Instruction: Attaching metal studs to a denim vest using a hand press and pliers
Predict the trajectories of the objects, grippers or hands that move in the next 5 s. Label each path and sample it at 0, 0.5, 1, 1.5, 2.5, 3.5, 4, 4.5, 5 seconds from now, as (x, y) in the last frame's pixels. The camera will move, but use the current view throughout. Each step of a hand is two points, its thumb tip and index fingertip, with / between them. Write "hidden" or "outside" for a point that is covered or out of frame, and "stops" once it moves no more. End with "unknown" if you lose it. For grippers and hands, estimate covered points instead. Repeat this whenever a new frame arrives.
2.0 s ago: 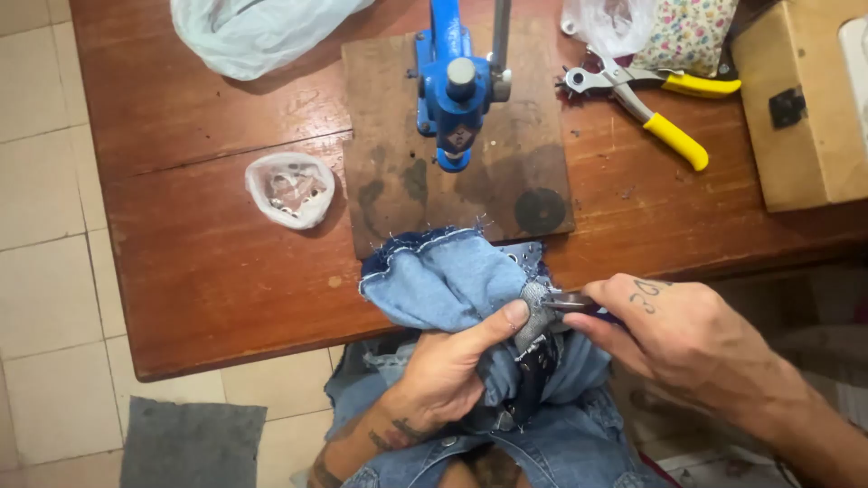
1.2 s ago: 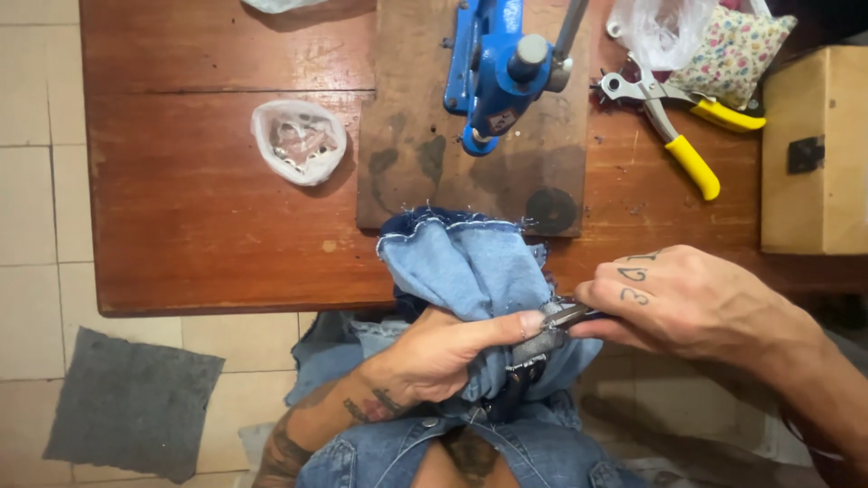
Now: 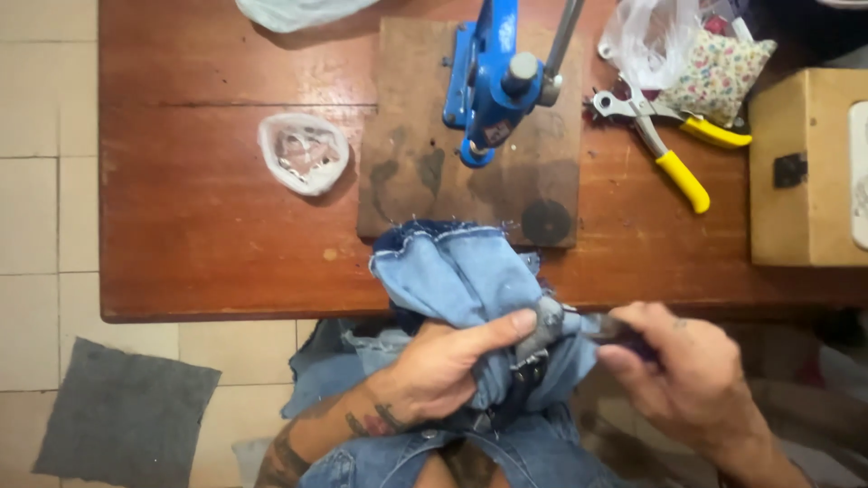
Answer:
blue denim vest: (475, 298) (470, 298) (479, 294) (466, 296) (434, 364) outside outside (441, 394) (443, 344)
purple thread snips: (617, 332) (575, 325) (611, 305) (568, 292) (627, 182) stops
left hand: (528, 318)/(541, 310) (531, 315)/(546, 312) (535, 313)/(556, 307) (516, 300)/(524, 276) (447, 330)/(471, 334) (620, 452)/(653, 394) outside (376, 316)/(366, 272) (413, 276)/(399, 268)
right hand: (607, 355)/(612, 321) (565, 343)/(583, 313) (613, 313)/(594, 328) (531, 297)/(537, 292) (427, 452)/(477, 369) (671, 476)/(717, 388) (641, 440)/(604, 351) (427, 308)/(419, 273) (411, 253)/(401, 228)

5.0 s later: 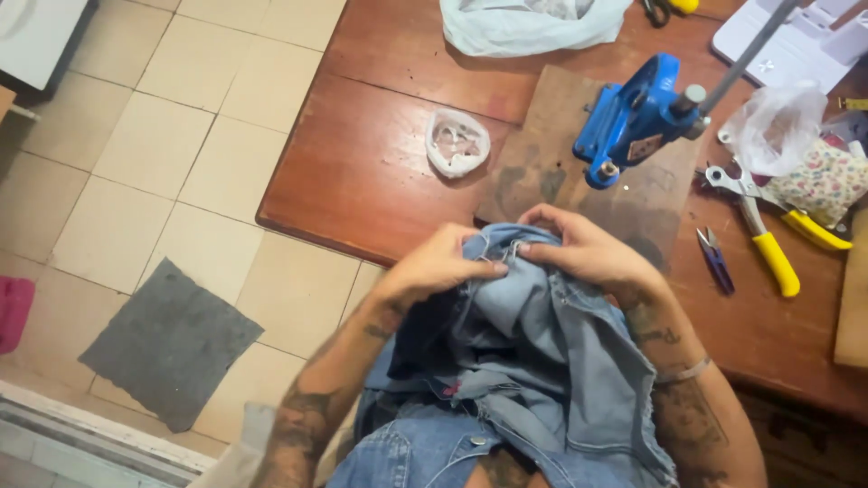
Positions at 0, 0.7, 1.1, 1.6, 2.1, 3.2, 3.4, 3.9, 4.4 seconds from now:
blue denim vest: (522, 339) (518, 315) (513, 310) (511, 311) (510, 313) (506, 315) (505, 315) (509, 320) (524, 327)
small metal stud: hidden hidden hidden hidden hidden hidden hidden (545, 206) (610, 173)
left hand: (514, 274)/(501, 265) (507, 265)/(497, 253) (504, 262)/(494, 253) (503, 260)/(491, 252) (502, 260)/(491, 252) (501, 259)/(491, 253) (501, 260)/(489, 253) (508, 265)/(496, 256) (509, 267)/(499, 254)
right hand: (521, 252)/(516, 232) (433, 167)/(427, 135) (451, 122)/(443, 125) (447, 121)/(441, 114) (450, 120)/(440, 117) (459, 117)/(464, 108) (464, 126)/(474, 127) (548, 219)/(554, 202) (612, 180)/(632, 176)

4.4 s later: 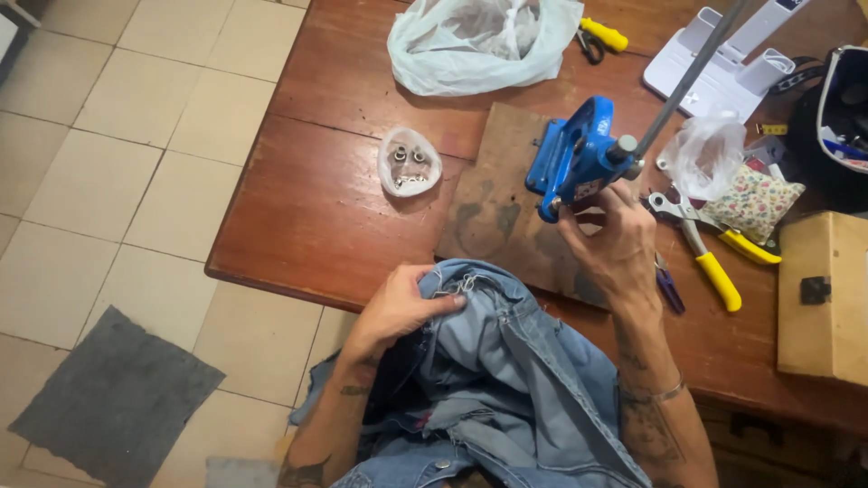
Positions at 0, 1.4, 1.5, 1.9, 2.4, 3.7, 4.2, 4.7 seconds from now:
blue denim vest: (488, 359) (536, 342) (533, 348) (549, 367) (534, 338) (531, 296) (524, 310) (526, 311)
left hand: (469, 300)/(458, 286) (544, 235)/(528, 239) (537, 256)/(524, 254) (510, 289)/(522, 252) (520, 222)/(518, 235) (557, 149)/(541, 158) (520, 197)/(522, 189) (522, 188)/(511, 198)
right hand: (560, 208)/(578, 204) (549, 282)/(577, 236) (568, 278)/(572, 250) (595, 270)/(584, 258) (581, 235)/(572, 241) (571, 210)/(574, 211) (574, 197)/(575, 196) (565, 206)/(568, 201)

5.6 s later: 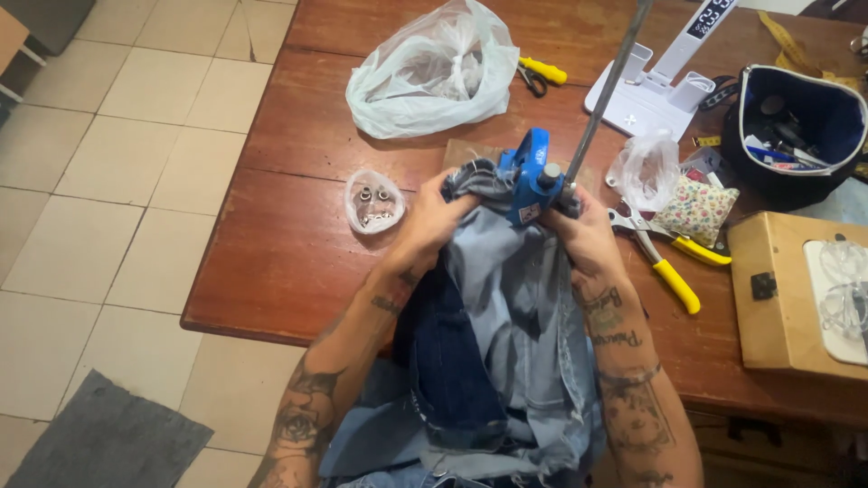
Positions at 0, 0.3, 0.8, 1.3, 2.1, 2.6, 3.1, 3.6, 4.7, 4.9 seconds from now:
blue denim vest: (499, 325) (499, 321) (497, 311) (494, 314) (504, 317) (512, 313) (516, 308) (509, 309) (506, 324) (509, 319)
left hand: (480, 194)/(477, 177) (484, 173)/(480, 156) (482, 158)/(479, 145) (507, 223)/(493, 206) (509, 203)/(482, 203) (510, 175)/(497, 172) (509, 166)/(498, 160) (500, 215)/(499, 207) (522, 240)/(525, 216) (522, 240)/(526, 214)
right hand: (520, 213)/(536, 191) (529, 215)/(533, 201) (535, 225)/(537, 213) (527, 209)/(534, 190) (542, 239)/(544, 227) (539, 209)/(539, 201) (538, 201)/(538, 188) (529, 185)/(541, 166) (530, 239)/(532, 232) (534, 238)/(529, 231)

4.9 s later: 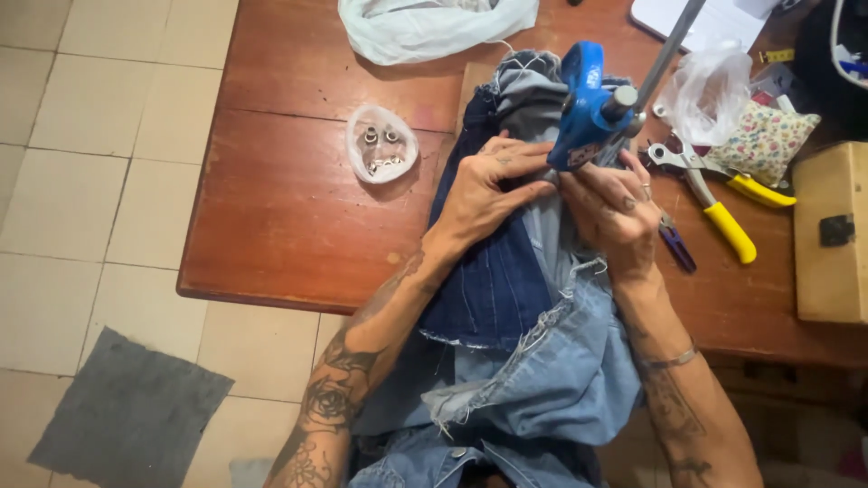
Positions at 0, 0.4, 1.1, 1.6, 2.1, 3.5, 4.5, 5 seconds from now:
left hand: (553, 188)/(558, 156) (550, 182)/(556, 155) (556, 181)/(556, 145) (546, 182)/(551, 157) (544, 189)/(548, 158) (537, 189)/(539, 160) (549, 187)/(555, 157) (548, 185)/(557, 153)
right hand: (566, 185)/(561, 177) (565, 181)/(565, 173) (563, 174)/(563, 177) (558, 178)/(559, 175) (565, 189)/(559, 185) (650, 93)/(663, 78) (550, 170)/(563, 165) (542, 171)/(557, 163)

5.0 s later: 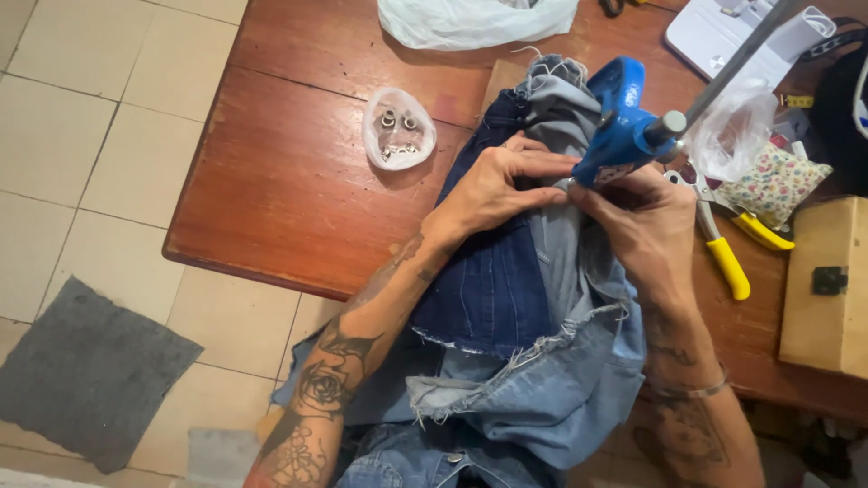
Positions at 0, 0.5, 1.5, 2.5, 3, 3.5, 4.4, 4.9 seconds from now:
left hand: (563, 198)/(577, 168) (567, 204)/(584, 174) (568, 180)/(571, 173) (564, 180)/(578, 171) (571, 191)/(575, 186) (571, 190)/(575, 184) (570, 184)/(579, 170) (565, 187)/(571, 165)
right hand: (562, 185)/(577, 179) (559, 189)/(579, 184) (561, 195)/(571, 180) (564, 195)/(576, 181) (578, 187)/(584, 181) (582, 181)/(580, 182) (596, 180)/(595, 180) unknown

